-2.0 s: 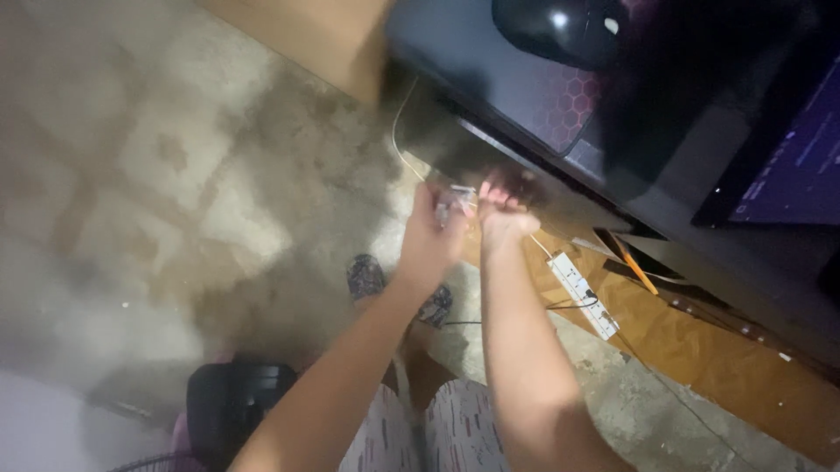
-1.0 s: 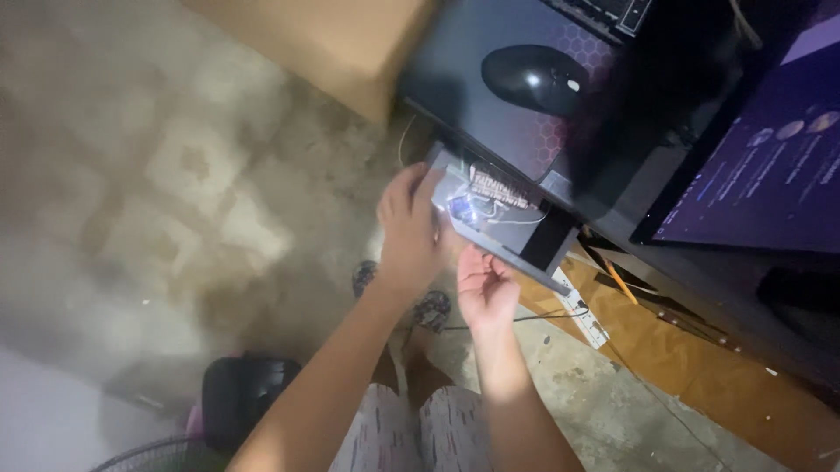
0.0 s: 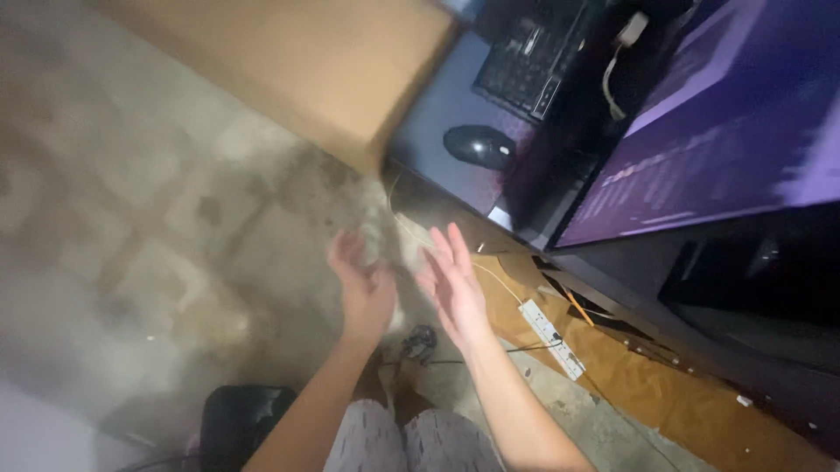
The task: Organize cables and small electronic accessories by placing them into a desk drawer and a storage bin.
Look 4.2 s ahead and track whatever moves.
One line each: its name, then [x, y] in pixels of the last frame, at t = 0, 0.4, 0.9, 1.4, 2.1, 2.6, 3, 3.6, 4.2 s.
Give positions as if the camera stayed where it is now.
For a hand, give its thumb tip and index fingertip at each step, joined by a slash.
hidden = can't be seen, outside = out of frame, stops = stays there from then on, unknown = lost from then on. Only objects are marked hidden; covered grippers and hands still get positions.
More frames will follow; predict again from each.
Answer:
left hand: [383, 267]/[341, 231] [280, 261]/[219, 228] outside outside outside outside outside outside outside
right hand: [440, 255]/[450, 225] [346, 204]/[365, 149] outside outside outside outside outside outside outside

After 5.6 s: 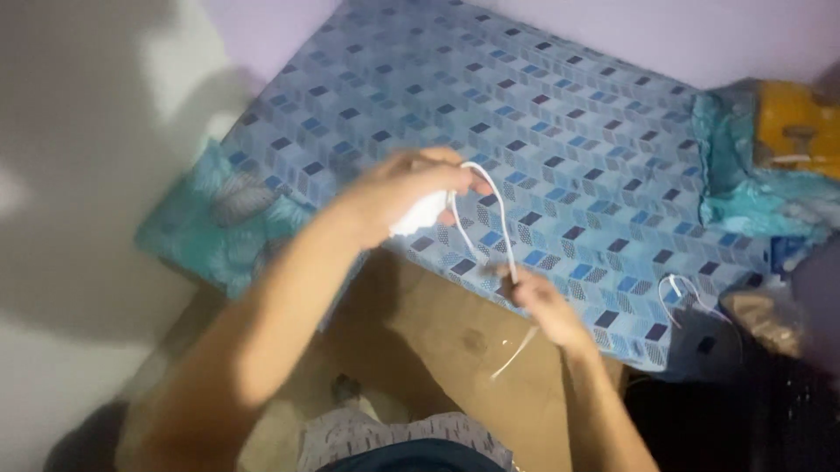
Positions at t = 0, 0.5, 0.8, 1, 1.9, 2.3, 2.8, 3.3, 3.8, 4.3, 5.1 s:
white charger adapter: [420, 212] [275, 212] [274, 161] [327, 235] [406, 300] [420, 294] stops
white charging cable: [496, 216] [412, 204] [398, 204] [448, 228] [461, 305] [452, 317] [417, 279] [376, 261] [423, 283] [466, 245] [423, 270]
left hand: [471, 182]/[485, 186] [212, 166]/[346, 160] [244, 92]/[309, 125] [329, 196]/[346, 206] [404, 291]/[406, 279] [437, 299]/[450, 320] [349, 174]/[361, 203] [258, 195]/[259, 208] [353, 256]/[321, 206] [418, 254]/[425, 260] [417, 216]/[405, 224]
right hand: [522, 272]/[493, 269] [431, 236]/[433, 255] [429, 250]/[430, 259] [452, 261]/[461, 295] [472, 312]/[474, 338] [450, 308]/[448, 325] [435, 307]/[442, 326] [466, 302]/[474, 304] [449, 275]/[460, 276] [525, 247]/[519, 254] [442, 286]/[431, 284]

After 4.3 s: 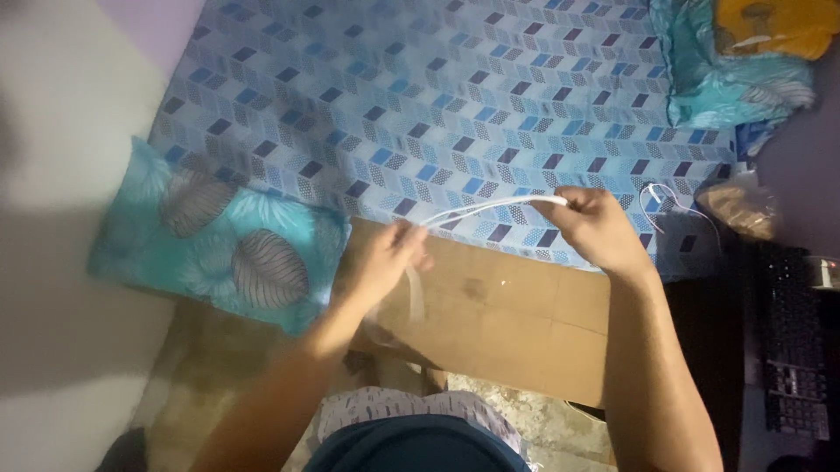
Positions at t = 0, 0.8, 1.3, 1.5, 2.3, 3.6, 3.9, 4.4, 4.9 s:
dark desk drawer: hidden hidden hidden hidden hidden [713, 466] [713, 466] [713, 466] [681, 441]
white charging cable: [466, 210] [428, 246] [412, 246] [432, 239] [425, 267] outside outside outside outside
left hand: [425, 236]/[431, 240] [422, 203]/[410, 213] [384, 196]/[388, 211] [362, 221]/[371, 227] [402, 273]/[409, 264] outside outside outside [676, 452]/[668, 441]
right hand: [540, 208]/[533, 215] [454, 262]/[440, 261] [400, 281]/[401, 301] [443, 248]/[458, 274] [411, 279]/[406, 267] outside outside outside outside

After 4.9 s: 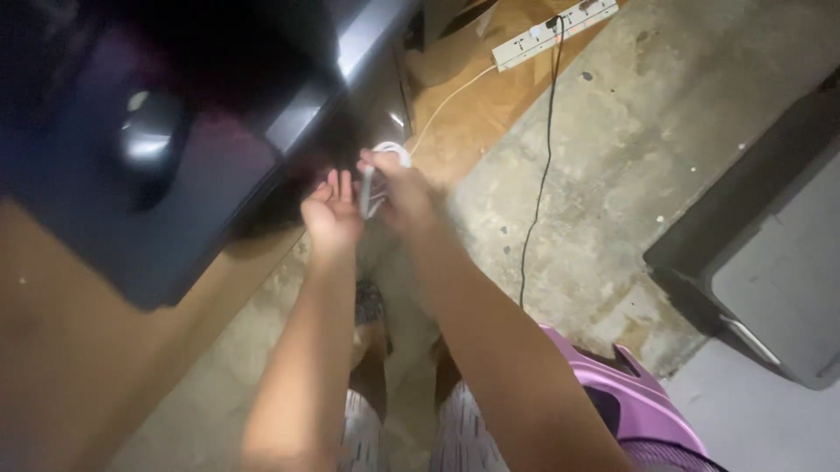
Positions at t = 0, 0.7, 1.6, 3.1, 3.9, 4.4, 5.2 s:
dark desk drawer: [328, 164] [322, 171] [371, 192] [368, 164] [316, 175] hidden hidden
white charging cable: [382, 170] [362, 165] [504, 196] [369, 136] hidden hidden hidden
left hand: [330, 187]/[326, 180] [329, 199]/[322, 182] [390, 276]/[409, 269] [318, 231]/[347, 220] [304, 206]/[315, 200] [185, 396]/[150, 387] outside
right hand: [369, 153]/[369, 154] [354, 145]/[357, 147] [491, 181]/[496, 174] [380, 210]/[415, 182] [342, 114]/[323, 111] [240, 321]/[266, 253] outside

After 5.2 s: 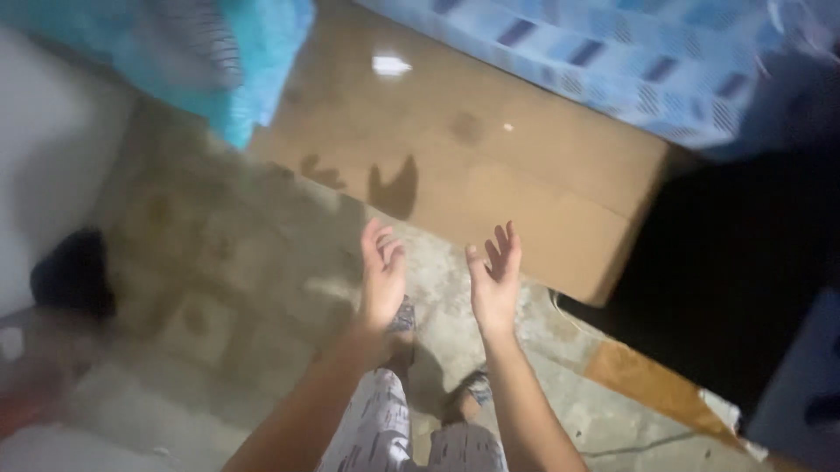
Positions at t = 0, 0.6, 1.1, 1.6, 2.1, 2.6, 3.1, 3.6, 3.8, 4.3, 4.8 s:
dark desk drawer: hidden hidden hidden hidden hidden hidden hidden [793, 465] [793, 465] [706, 408] [706, 404]
white charger adapter: [388, 64] [388, 64] [388, 64] [390, 69] [440, 91] [564, 300] outside outside outside [727, 437] [736, 451]
left hand: [397, 251]/[375, 222] [360, 111]/[343, 85] [372, 78]/[362, 71] [380, 67]/[383, 65] [434, 80]/[438, 81] [573, 297]/[575, 291] outside outside outside [751, 465]/[746, 451] outside/[764, 448]
right hand: [473, 251]/[514, 225] [406, 108]/[444, 75] [393, 65]/[399, 43] [389, 67]/[395, 62] [437, 85]/[429, 83] [570, 312]/[570, 295] outside outside outside [721, 401]/[716, 379] [713, 413]/[705, 387]

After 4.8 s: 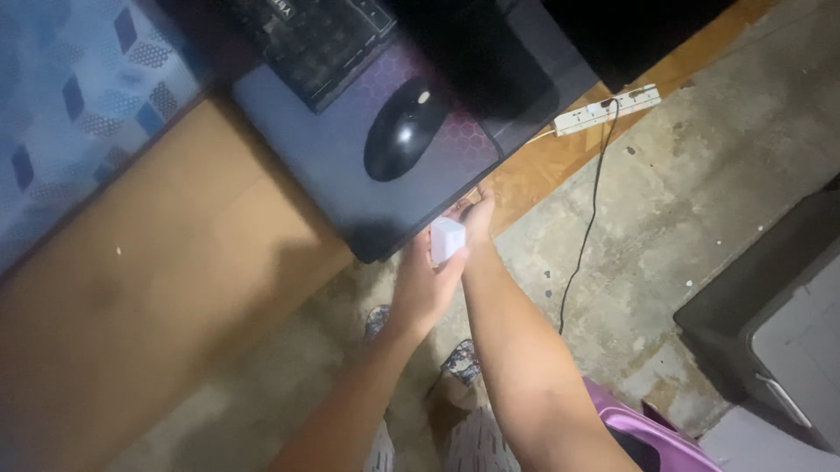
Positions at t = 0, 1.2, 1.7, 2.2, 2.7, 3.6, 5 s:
dark desk drawer: [462, 197] [553, 212] [548, 204] [504, 181] [461, 209] hidden hidden
white charger adapter: [446, 240] [503, 212] hidden hidden hidden hidden hidden
left hand: [464, 251]/[445, 213] [503, 221]/[478, 194] [493, 209]/[470, 173] [501, 268]/[505, 249] [409, 287]/[401, 251] unknown
right hand: [486, 187]/[455, 182] [522, 224]/[568, 174] [522, 226]/[562, 195] [545, 170]/[549, 157] [465, 225]/[515, 169] unknown

